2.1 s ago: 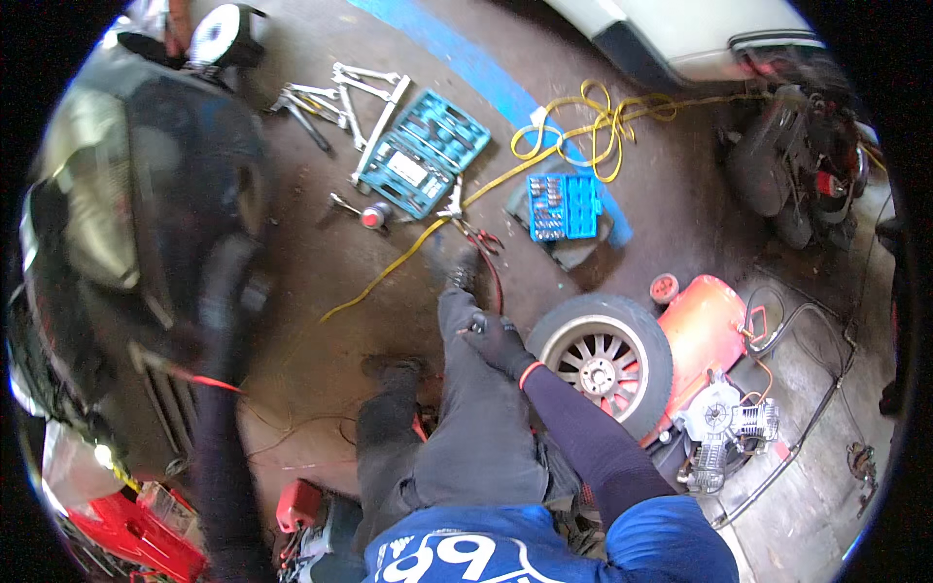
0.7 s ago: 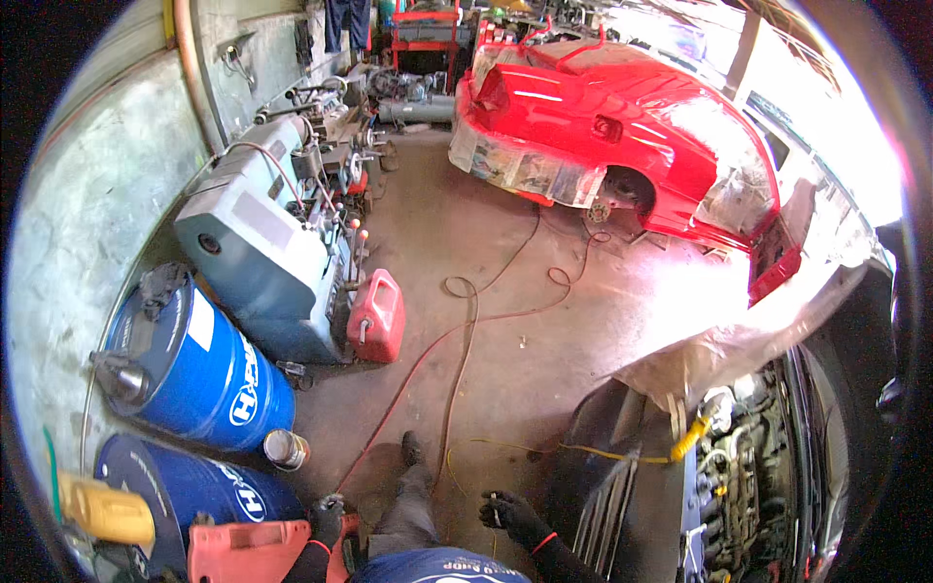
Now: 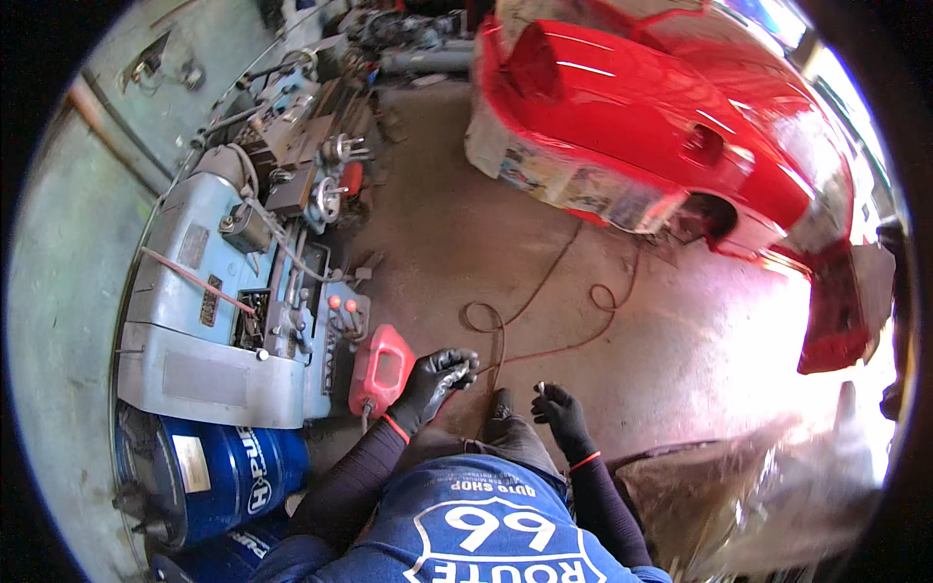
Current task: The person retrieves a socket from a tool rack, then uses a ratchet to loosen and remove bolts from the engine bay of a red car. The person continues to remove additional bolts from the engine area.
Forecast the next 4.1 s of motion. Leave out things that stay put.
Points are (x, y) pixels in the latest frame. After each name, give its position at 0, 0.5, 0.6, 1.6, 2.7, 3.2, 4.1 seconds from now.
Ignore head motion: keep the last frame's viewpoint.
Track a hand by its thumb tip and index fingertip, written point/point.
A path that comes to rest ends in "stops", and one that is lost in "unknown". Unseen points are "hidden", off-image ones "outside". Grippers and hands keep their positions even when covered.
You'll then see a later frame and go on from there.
small silver bit socket: (541, 388) (492, 227) (483, 193) (449, 74) (445, 11) (477, 8) (542, 14)
handful of metal sockets: (455, 367) (413, 196) (408, 173) hidden (441, 8) (480, 8) (546, 15)
left hand: (463, 367)/(472, 356) (411, 192)/(415, 187) (410, 168)/(415, 165) (398, 116)/(397, 115) (446, 8)/(447, 10) (483, 7)/(483, 8) (548, 14)/(550, 15)
right hand: (541, 397)/(536, 390) (498, 228)/(493, 228) (487, 196)/(481, 195) (449, 72)/(447, 77) (441, 12)/(449, 11) (483, 5)/(487, 9) (561, 24)/(560, 27)

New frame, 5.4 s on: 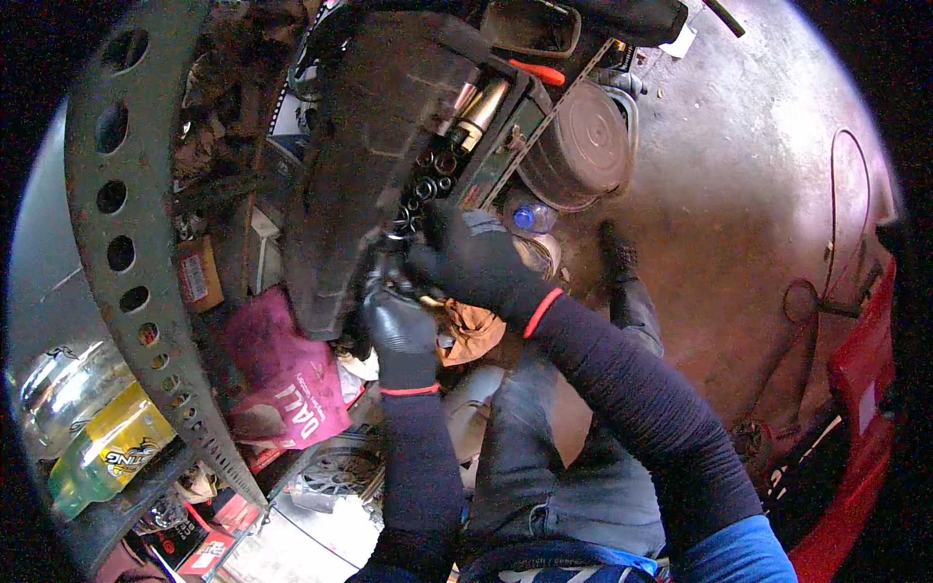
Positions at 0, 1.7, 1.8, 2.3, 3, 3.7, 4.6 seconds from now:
dark green toolbox with hinged lid: (376, 160) (312, 151) stops
small silver bit socket: hidden (512, 325) (507, 333) (576, 376) (583, 369) hidden (563, 390)
left hand: (369, 260)/(377, 247) (500, 342)/(496, 320) (475, 327)/(470, 311) (418, 207)/(404, 187) (413, 212)/(403, 201) (438, 191)/(421, 161) (441, 177)/(426, 160)
right hand: (415, 250)/(434, 224) (516, 341)/(504, 332) (526, 335)/(514, 323) (583, 355)/(572, 357) (591, 351)/(585, 345) (565, 369)/(564, 366) (572, 382)/(570, 374)

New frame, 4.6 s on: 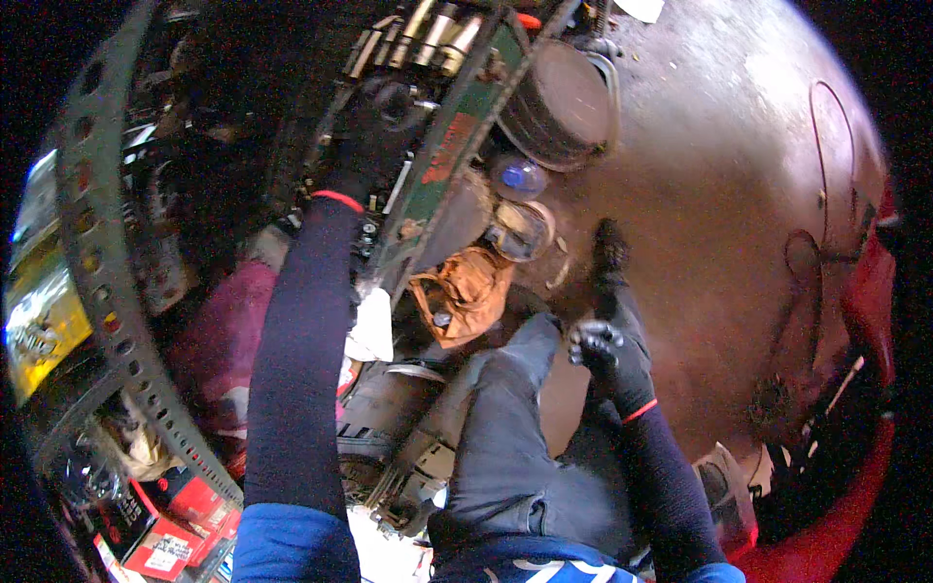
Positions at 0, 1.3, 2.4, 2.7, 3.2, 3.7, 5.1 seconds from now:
black impact socket: hidden hidden hidden hidden hidden (415, 281) (502, 357)
small silver bit socket: (577, 347) (581, 305) (631, 279) (640, 302) (639, 303) (609, 327) (518, 362)
handful of metal sockets: hidden (562, 299) (502, 274) (390, 123) hidden hidden hidden
left hand: (422, 111)/(407, 97) (565, 275)/(575, 269) (522, 273)/(523, 250) (421, 124)/(416, 116) (443, 108)/(425, 107) (431, 263)/(415, 256) (500, 377)/(504, 345)
right hand: (587, 335)/(582, 328) (587, 315)/(586, 301) (647, 282)/(643, 286) (649, 301)/(651, 306) (650, 301)/(650, 307) (623, 324)/(620, 329) (533, 373)/(528, 358)

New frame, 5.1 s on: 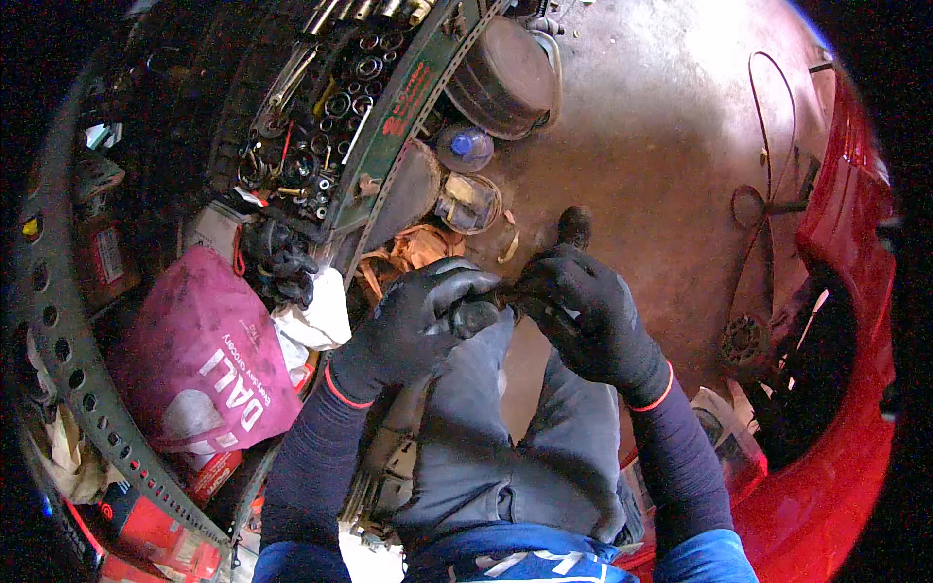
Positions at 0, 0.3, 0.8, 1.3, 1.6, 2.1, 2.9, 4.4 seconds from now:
dark green toolbox with hinged lid: (226, 95) (226, 95) (215, 72) (274, 31) (317, 59) (314, 75) (314, 75) (337, 80)
small brass padlock: (171, 64) (171, 64) (171, 64) (171, 64) (171, 64) (171, 64) (171, 64) (426, 105)
black impact socket: (493, 296) (476, 284) (590, 310) (681, 408) (681, 496) (651, 576) hidden hidden
small silver bit socket: (515, 296) (513, 276) hidden hidden hidden hidden hidden hidden
left hand: (493, 320)/(491, 286) (503, 302)/(486, 248) (206, 75)/(175, 68) (286, 107)/(262, 95) (361, 84)/(336, 70) (401, 148)/(400, 130) (532, 345)/(540, 331) (269, 88)/(261, 68)
right hand: (532, 306)/(526, 288) (526, 278)/(523, 274) (633, 275)/(624, 271) (718, 395)/(706, 392) (704, 495)/(696, 493) outside/(658, 582) (580, 289)/(576, 288) (441, 141)/(435, 116)

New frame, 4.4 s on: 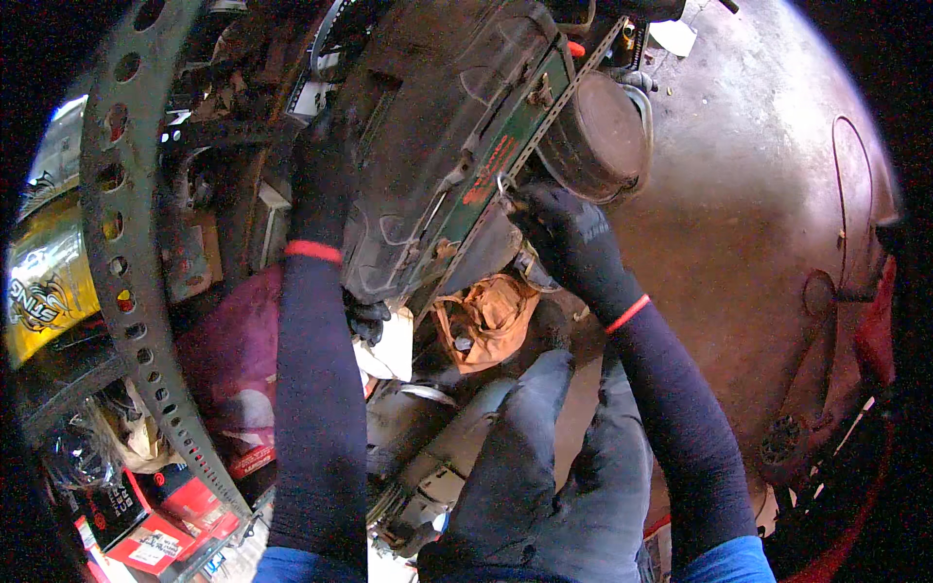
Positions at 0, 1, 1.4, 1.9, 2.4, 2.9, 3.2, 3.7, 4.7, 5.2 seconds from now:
dark green toolbox with hinged lid: (430, 138) (438, 140) (436, 127) (428, 128) (441, 105) hidden hidden hidden hidden hidden
small brass padlock: (510, 195) (488, 189) (488, 167) (489, 160) hidden hidden hidden hidden hidden hidden
left hand: (362, 136)/(355, 115) (385, 145)/(388, 115) (382, 149)/(386, 121) (391, 129)/(388, 104) (457, 211)/(459, 195) (605, 560)/(603, 547) outside outside outside outside
right hand: (525, 222)/(522, 196) (492, 206)/(488, 185) (514, 188)/(521, 166) (483, 176)/(500, 154) (520, 386)/(530, 362) outside/(573, 582) outside outside outside outside

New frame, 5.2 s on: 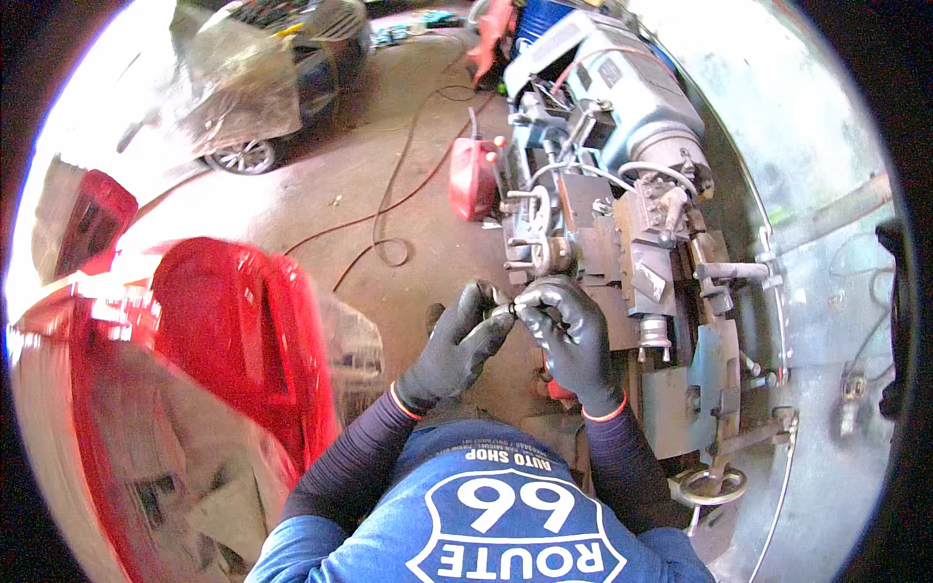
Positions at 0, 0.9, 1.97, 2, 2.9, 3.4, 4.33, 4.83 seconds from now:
black impact socket: (493, 310) (522, 117) hidden hidden hidden hidden hidden hidden
small silver bit socket: (513, 308) (537, 119) (413, 31) (414, 29) (420, 6) (422, 25) hidden hidden
handful of metal sockets: (463, 407) (489, 134) hidden hidden hidden hidden hidden hidden
left hand: (506, 315)/(505, 310) (529, 113)/(536, 119) (362, 35)/(361, 37) (362, 35)/(360, 38) outside (378, 24)/(376, 28) (366, 7)/(367, 8) (368, 6)/(368, 8)
right hand: (526, 311)/(527, 306) (545, 123)/(543, 116) (413, 33)/(410, 37) (415, 31)/(412, 35) (422, 6)/(420, 8) (424, 22)/(425, 25) (417, 48)/(418, 50) (386, 57)/(386, 59)

